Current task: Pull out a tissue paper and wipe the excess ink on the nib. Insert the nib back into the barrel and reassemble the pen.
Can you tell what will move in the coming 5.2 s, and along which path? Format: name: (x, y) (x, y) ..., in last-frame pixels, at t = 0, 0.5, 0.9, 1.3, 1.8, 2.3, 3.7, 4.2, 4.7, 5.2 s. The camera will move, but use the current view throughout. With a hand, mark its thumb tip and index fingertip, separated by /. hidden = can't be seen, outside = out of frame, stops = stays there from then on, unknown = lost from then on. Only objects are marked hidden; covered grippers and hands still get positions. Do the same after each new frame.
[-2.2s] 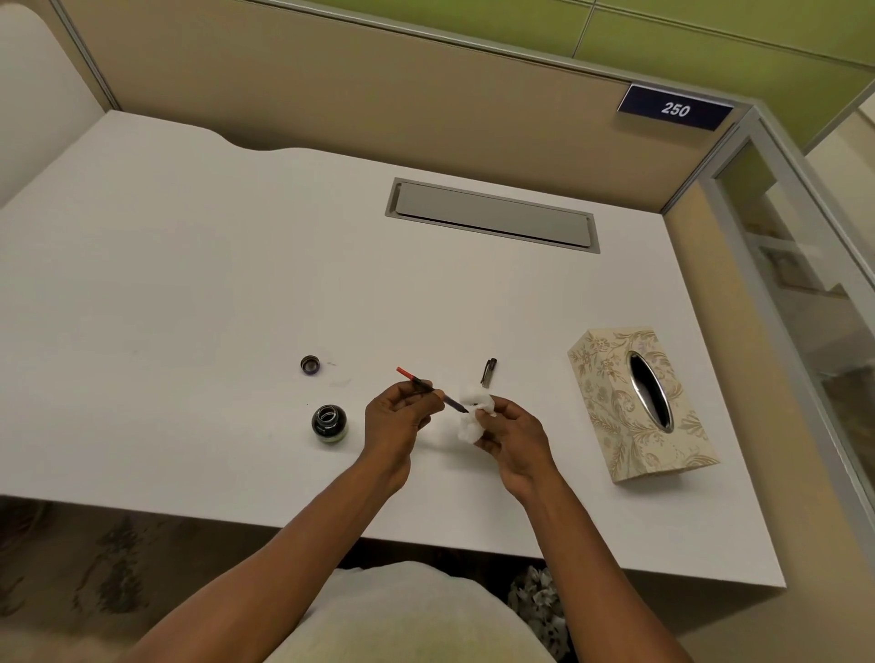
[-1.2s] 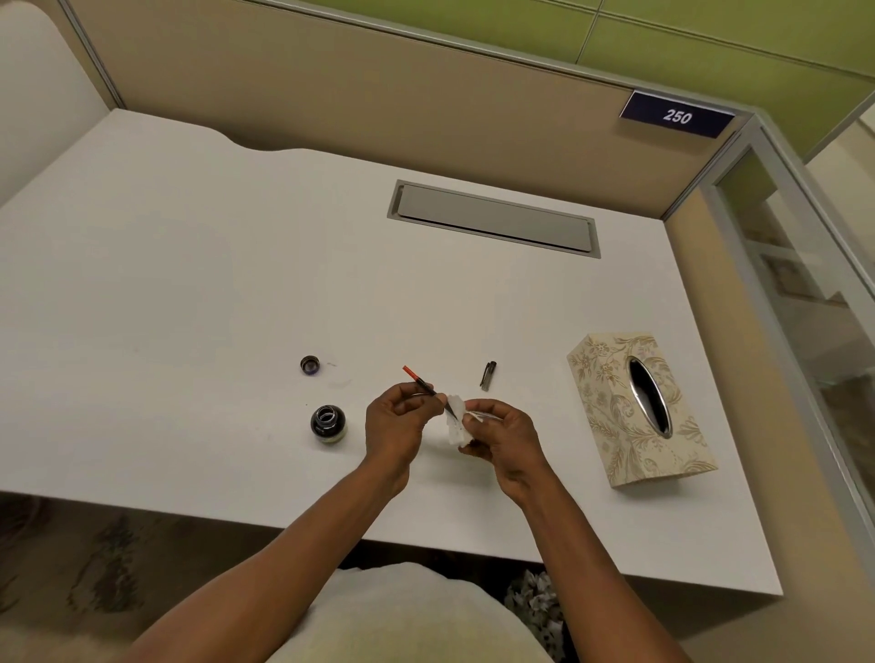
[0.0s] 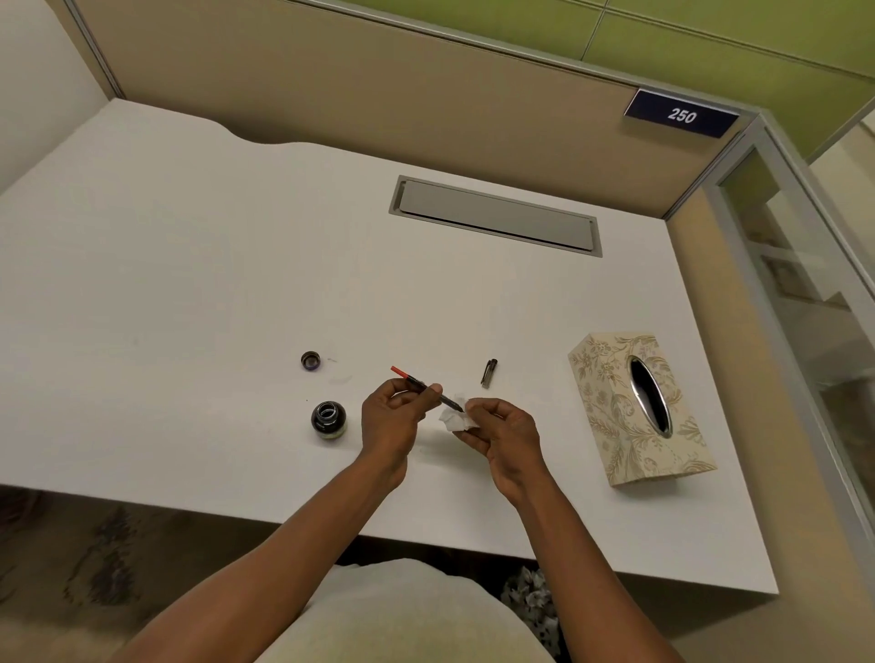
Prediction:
black pen nib section with red-tipped converter: (428, 390) (428, 391) (427, 392) (428, 391) (430, 393) (431, 392) (438, 398) (438, 401) (438, 404) (437, 410)
silver patterned pen barrel: hidden hidden hidden hidden hidden (488, 411) (466, 393) (489, 370) (490, 375) (486, 385)
white tissue paper: (458, 418) (460, 417) (460, 421) (470, 418) (455, 433) (469, 447) (482, 418) (499, 395) (503, 396) (500, 404)
left hand: (439, 389)/(428, 391) (440, 394)/(427, 394) (441, 393)/(428, 394) (438, 391)/(425, 391) (443, 398)/(428, 395) (437, 395)/(431, 386) (438, 417)/(437, 405) stops
right hand: (470, 407)/(465, 408) (461, 418)/(460, 408) (460, 425)/(463, 412) (471, 408)/(467, 405) (455, 430)/(462, 408) (471, 426)/(464, 434) (473, 400)/(469, 392) (496, 374)/(490, 365) (499, 375)/(492, 369) (494, 382)/(488, 374)

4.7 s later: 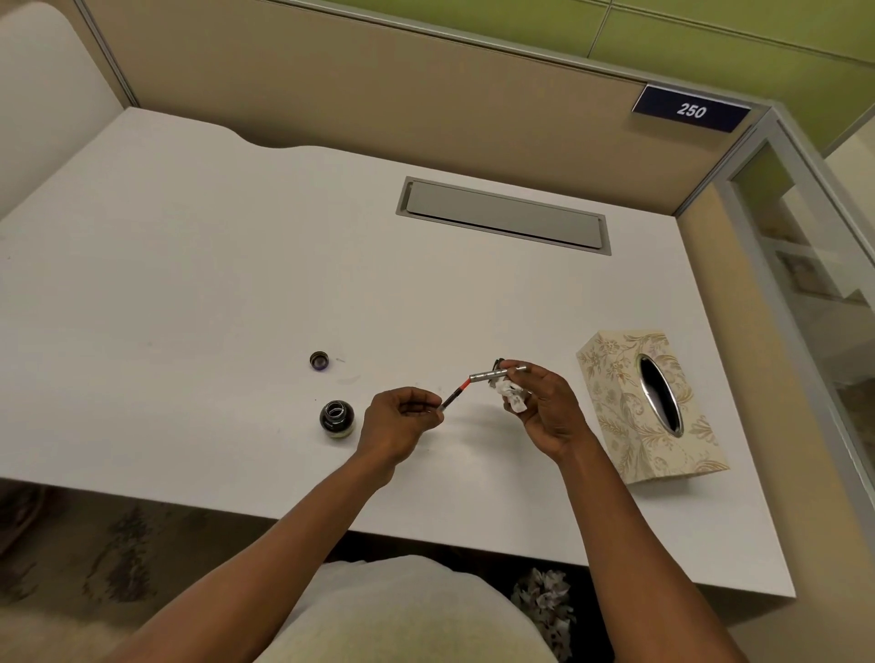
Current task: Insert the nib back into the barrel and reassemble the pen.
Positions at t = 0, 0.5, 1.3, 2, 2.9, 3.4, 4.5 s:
black pen nib section with red-tipped converter: (444, 403) (444, 408) (429, 383) (414, 386) (409, 387) stops
silver patterned pen barrel: (496, 373) (492, 384) (461, 391) (446, 397) (441, 402) stops
white tissue paper: (510, 395) (507, 403) (479, 422) (474, 436) (469, 440) stops
left hand: (442, 419)/(440, 407) (442, 419)/(438, 407) (433, 393)/(422, 372) (418, 390)/(404, 371) (415, 391)/(399, 374) stops
right hand: (506, 374)/(499, 368) (501, 381)/(494, 373) (474, 403)/(478, 394) (467, 399)/(460, 418) (462, 404)/(462, 409) (458, 410)/(453, 417) (463, 409)/(456, 414)

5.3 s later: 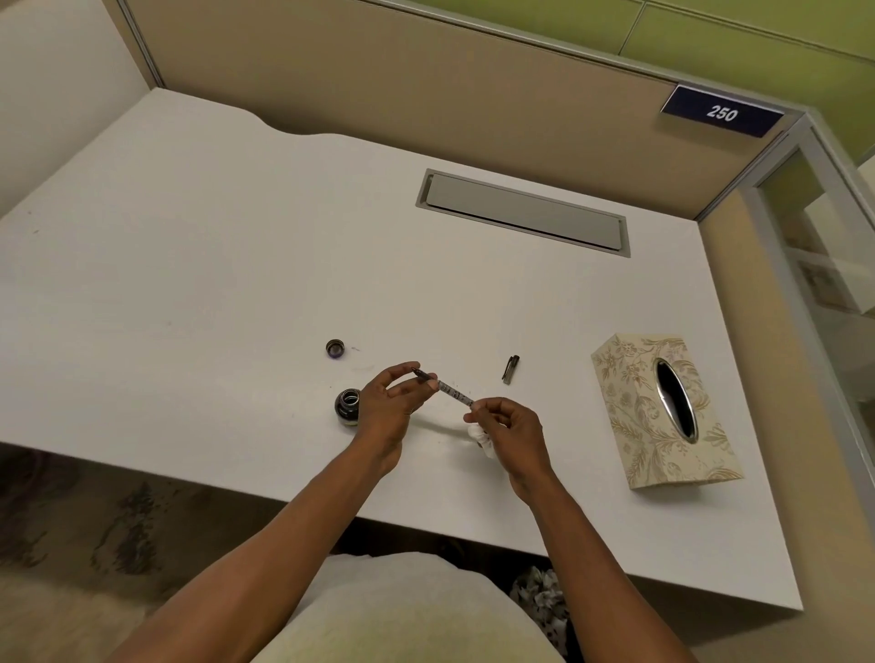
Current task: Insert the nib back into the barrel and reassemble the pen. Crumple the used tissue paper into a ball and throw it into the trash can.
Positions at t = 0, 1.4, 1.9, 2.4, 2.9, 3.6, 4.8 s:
black pen nib section with red-tipped converter: (428, 379) (433, 375) (433, 373) (449, 357) (466, 346) (494, 376) (479, 377)
silver patterned pen barrel: (457, 395) (456, 398) (452, 400) (459, 388) (469, 379) (494, 416) (480, 410)
white tissue paper: (481, 439) (480, 444) (474, 445) (471, 442) (464, 424) (463, 416) (451, 429)
left hand: (437, 387)/(422, 368) (439, 386)/(429, 366) (439, 384)/(424, 364) (449, 384)/(424, 358) (474, 425)/(464, 416) (456, 419)/(471, 401) (451, 411)/(458, 414)
right hand: (476, 407)/(471, 413) (470, 409)/(467, 420) (461, 420)/(461, 422) (464, 413)/(461, 415) (469, 406)/(465, 402) (498, 433)/(492, 424) (478, 418)/(482, 411)

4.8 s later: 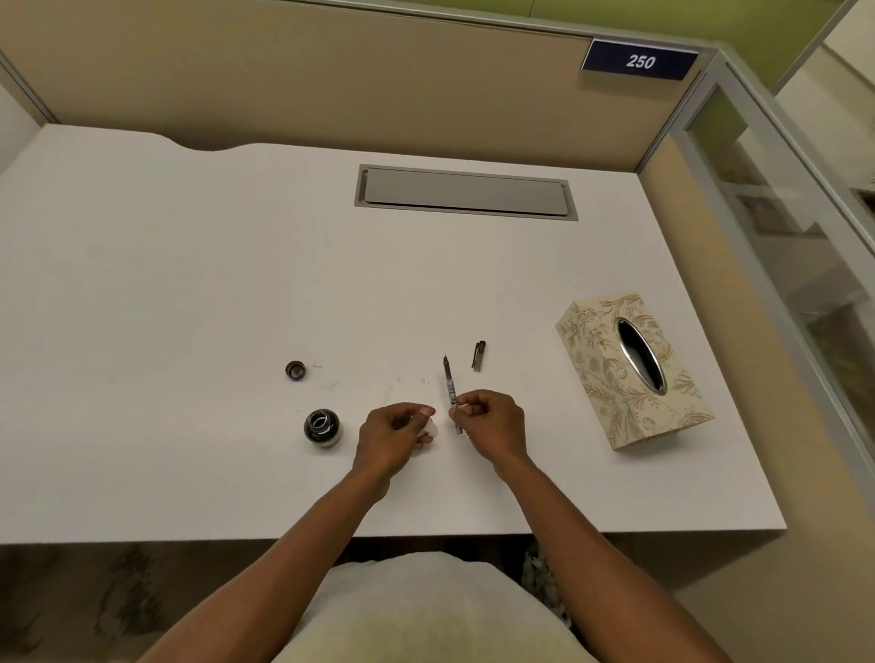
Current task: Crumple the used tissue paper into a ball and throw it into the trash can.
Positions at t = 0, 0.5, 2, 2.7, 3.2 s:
white tissue paper: (427, 429) (418, 428) (417, 440) (462, 487) (609, 601)
left hand: (424, 412)/(432, 413) (418, 416)/(422, 408) (408, 447)/(410, 424) (457, 475)/(459, 465) (597, 599)/(605, 577)
right hand: (452, 413)/(455, 405) (442, 411)/(449, 406) (420, 441)/(425, 435) (474, 476)/(462, 481) (612, 598)/(615, 596)

